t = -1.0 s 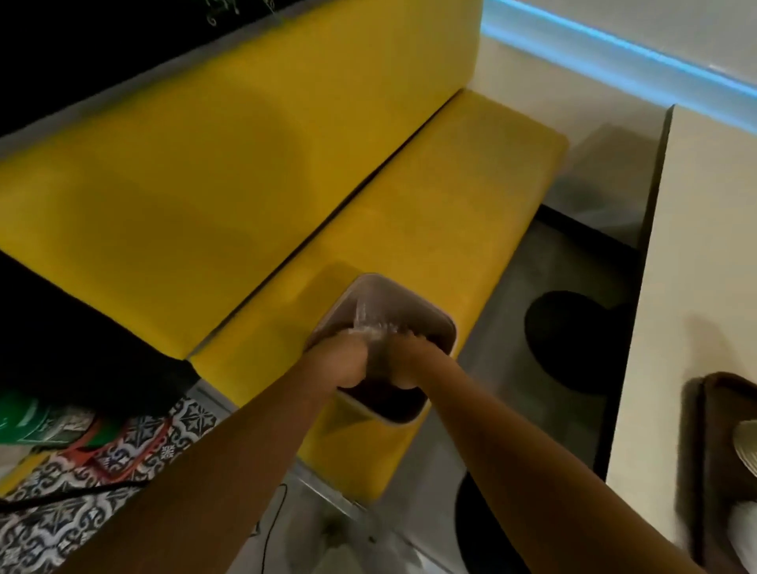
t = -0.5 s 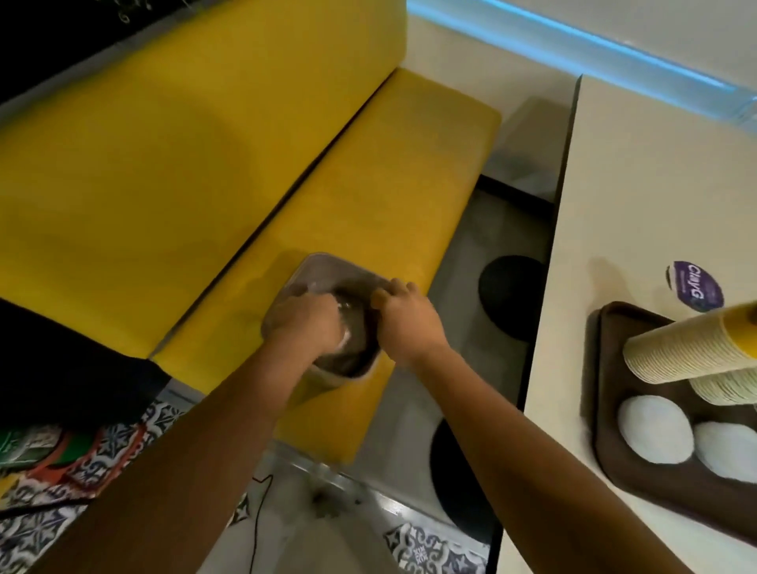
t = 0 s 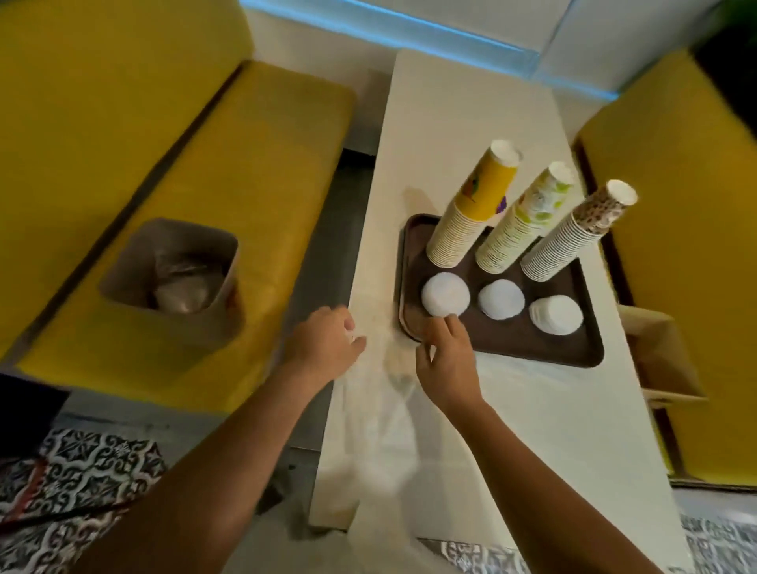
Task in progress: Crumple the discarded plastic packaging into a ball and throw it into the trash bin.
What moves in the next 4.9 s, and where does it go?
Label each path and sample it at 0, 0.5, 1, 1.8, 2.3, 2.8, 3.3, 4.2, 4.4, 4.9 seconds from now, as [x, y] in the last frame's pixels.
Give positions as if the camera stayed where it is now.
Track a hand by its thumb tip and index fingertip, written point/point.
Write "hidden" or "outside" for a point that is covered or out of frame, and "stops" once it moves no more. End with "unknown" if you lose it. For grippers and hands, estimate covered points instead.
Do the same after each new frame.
translucent white plastic bag: [381, 408] [441, 454] [456, 446] [540, 290] [638, 217] outside [713, 174] outside outside [756, 117]
left hand: [368, 336]/[352, 330] [393, 392]/[386, 368] [423, 395]/[414, 380] [468, 182]/[474, 223] [532, 134]/[526, 87] [713, 126]/[710, 108] [688, 35]/[640, 35] outside outside [692, 104]/outside
right hand: [423, 346]/[421, 329] [511, 413]/[508, 406] [495, 420]/[501, 414] [596, 209]/[576, 211] [711, 177]/[717, 134] outside [741, 115]/[698, 100] [747, 46]/[753, 78] outside [720, 91]/[755, 17]

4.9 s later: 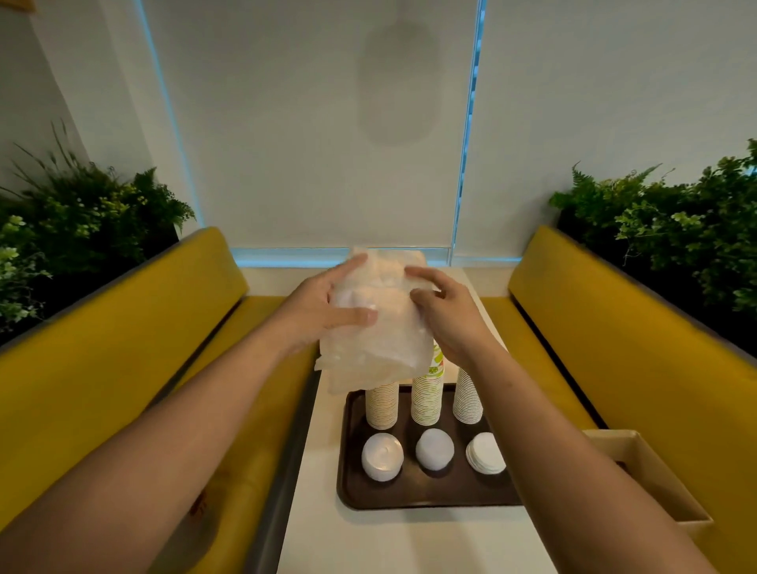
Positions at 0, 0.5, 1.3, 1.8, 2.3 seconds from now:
translucent white plastic bag: [376, 322] [370, 312] [178, 369] [113, 444] [140, 474]
left hand: [375, 314]/[363, 256] [371, 309]/[357, 279] [168, 376]/[154, 339] [109, 445]/[112, 428] [126, 477]/[133, 458]
right hand: [415, 297]/[409, 268] [400, 306]/[398, 311] [201, 349]/[206, 347] [112, 422]/[117, 433] [153, 466]/[167, 464]

